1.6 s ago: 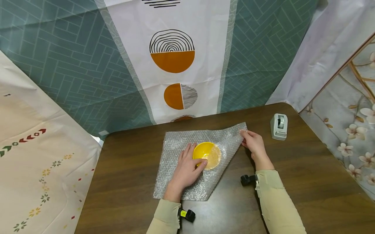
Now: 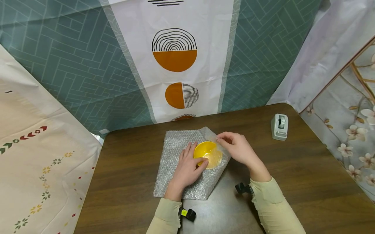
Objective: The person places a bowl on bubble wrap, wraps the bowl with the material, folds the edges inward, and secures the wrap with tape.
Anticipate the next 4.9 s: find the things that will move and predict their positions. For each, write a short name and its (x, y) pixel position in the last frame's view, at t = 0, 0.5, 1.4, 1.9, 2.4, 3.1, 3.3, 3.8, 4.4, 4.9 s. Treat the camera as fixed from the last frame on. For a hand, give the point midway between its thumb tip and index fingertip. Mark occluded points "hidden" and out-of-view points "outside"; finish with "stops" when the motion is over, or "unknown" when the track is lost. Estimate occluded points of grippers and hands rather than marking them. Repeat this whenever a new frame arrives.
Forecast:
left hand: (205, 161) (202, 155) (193, 149) (171, 142) (168, 142) (164, 146) (160, 146) (163, 149) (167, 148) (173, 155)
right hand: (215, 140) (210, 147) (204, 160) (202, 163) (203, 166) (207, 169) stops

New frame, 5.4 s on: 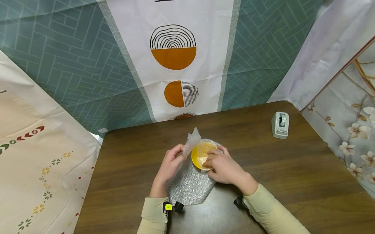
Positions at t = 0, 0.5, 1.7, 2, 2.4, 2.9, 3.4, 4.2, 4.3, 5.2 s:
left hand: (183, 157) (188, 159) (197, 166) (198, 166) (199, 166) (200, 166) (200, 167) (199, 163) (199, 160) (172, 163)
right hand: (205, 170) (207, 170) (216, 161) (216, 160) (213, 151) (215, 155) (214, 159) (210, 163) stops

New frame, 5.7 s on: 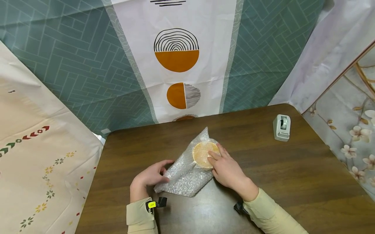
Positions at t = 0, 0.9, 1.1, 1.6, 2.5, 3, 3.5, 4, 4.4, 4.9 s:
bubble wrap sheet: (190, 167) (191, 167) (191, 166) (190, 166) (192, 165) (193, 164) (196, 161) stops
left hand: (169, 172) (164, 173) (162, 173) (165, 172) (160, 171) (158, 169) (161, 164) (171, 155) (172, 151) (172, 152)

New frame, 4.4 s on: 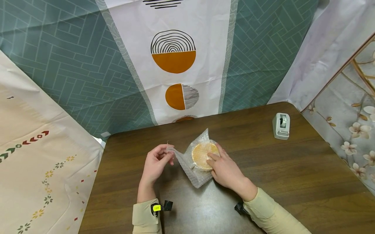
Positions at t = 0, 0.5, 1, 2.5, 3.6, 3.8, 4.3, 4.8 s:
left hand: (171, 152) (172, 153) (172, 153) (187, 156) (195, 161) (195, 162) (199, 167) (201, 170)
right hand: (209, 166) (209, 167) (209, 167) (205, 169) (213, 167) (209, 160) stops

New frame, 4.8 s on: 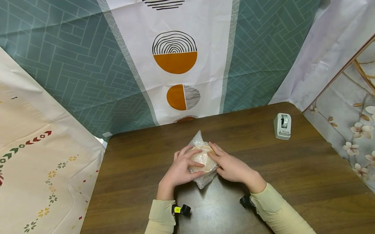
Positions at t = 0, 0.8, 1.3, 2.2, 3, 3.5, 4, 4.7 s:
right hand: (211, 159) (219, 152) unknown

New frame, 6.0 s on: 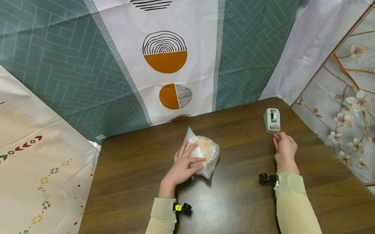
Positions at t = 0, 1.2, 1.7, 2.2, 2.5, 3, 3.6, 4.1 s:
piece of clear tape: (275, 132) (275, 130) (275, 131) (275, 133) (276, 134) (273, 133) (271, 130) (242, 135)
right hand: (277, 133) (276, 134) (276, 135) (277, 139) (278, 141) (272, 140) (267, 137) (239, 141)

